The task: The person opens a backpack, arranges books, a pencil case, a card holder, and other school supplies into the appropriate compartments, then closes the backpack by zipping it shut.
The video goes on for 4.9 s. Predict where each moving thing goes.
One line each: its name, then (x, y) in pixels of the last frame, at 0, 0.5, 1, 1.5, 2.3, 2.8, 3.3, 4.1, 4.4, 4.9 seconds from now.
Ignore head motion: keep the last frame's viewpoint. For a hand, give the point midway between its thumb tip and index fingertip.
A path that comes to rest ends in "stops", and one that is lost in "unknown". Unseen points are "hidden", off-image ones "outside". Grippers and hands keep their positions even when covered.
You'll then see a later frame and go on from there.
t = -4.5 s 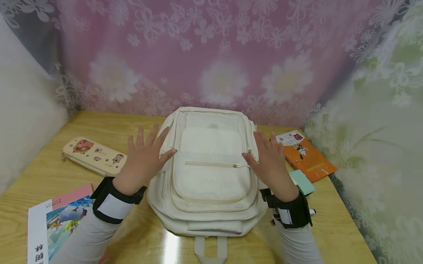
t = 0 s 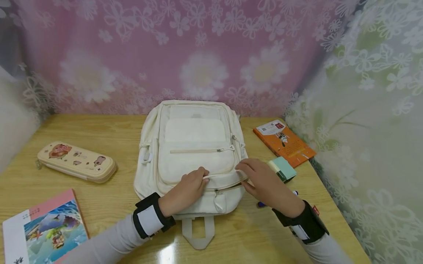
left hand: (212, 179) (210, 177) (202, 195) (200, 201) (128, 181) (129, 150) (179, 132) (194, 135) (196, 138) (193, 139)
right hand: (239, 178) (224, 164) (220, 164) (221, 163) (225, 150) (226, 154) (229, 151) (251, 140) (287, 133) (293, 142)

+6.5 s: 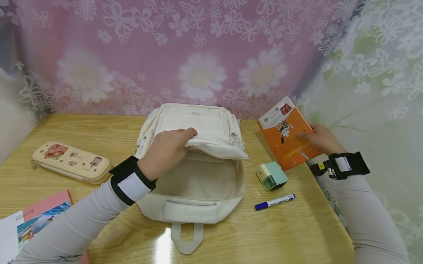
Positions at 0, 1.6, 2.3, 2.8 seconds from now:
cream backpack: (192, 163) (196, 165) (201, 163) (199, 163)
orange book: (290, 133) (203, 162) (189, 157) (192, 164)
left hand: (194, 140) (203, 130) (205, 134) (203, 141)
right hand: (302, 132) (218, 150) (188, 140) (203, 189)

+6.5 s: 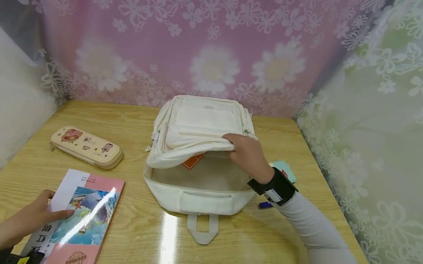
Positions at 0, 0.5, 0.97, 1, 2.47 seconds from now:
pink and white illustrated book: (78, 219) (82, 203) (88, 182) (93, 180) hidden
right hand: (226, 144) (228, 138) (224, 125) (224, 124) (224, 121)

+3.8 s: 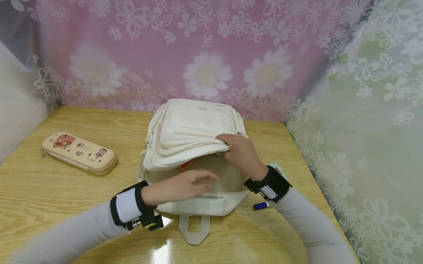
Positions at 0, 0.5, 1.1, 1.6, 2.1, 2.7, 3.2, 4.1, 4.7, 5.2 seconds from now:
left hand: (218, 179) (150, 148) (147, 147) (146, 157) (138, 177) (154, 208) (146, 206) (151, 183) (154, 179) (154, 177)
right hand: (218, 147) (217, 177) (185, 157) unknown

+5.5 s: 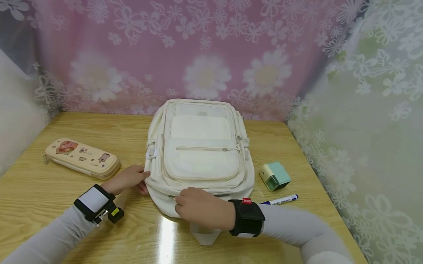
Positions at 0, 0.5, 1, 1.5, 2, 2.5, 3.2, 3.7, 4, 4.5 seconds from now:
left hand: (155, 177) (150, 174) (155, 165) (203, 188) (198, 185) (196, 191) (200, 192) (181, 158) (187, 159) unknown
right hand: (189, 211) (237, 198) (244, 195) (242, 196) (264, 179) (259, 153) (252, 145) (245, 143) (249, 147) (250, 180)

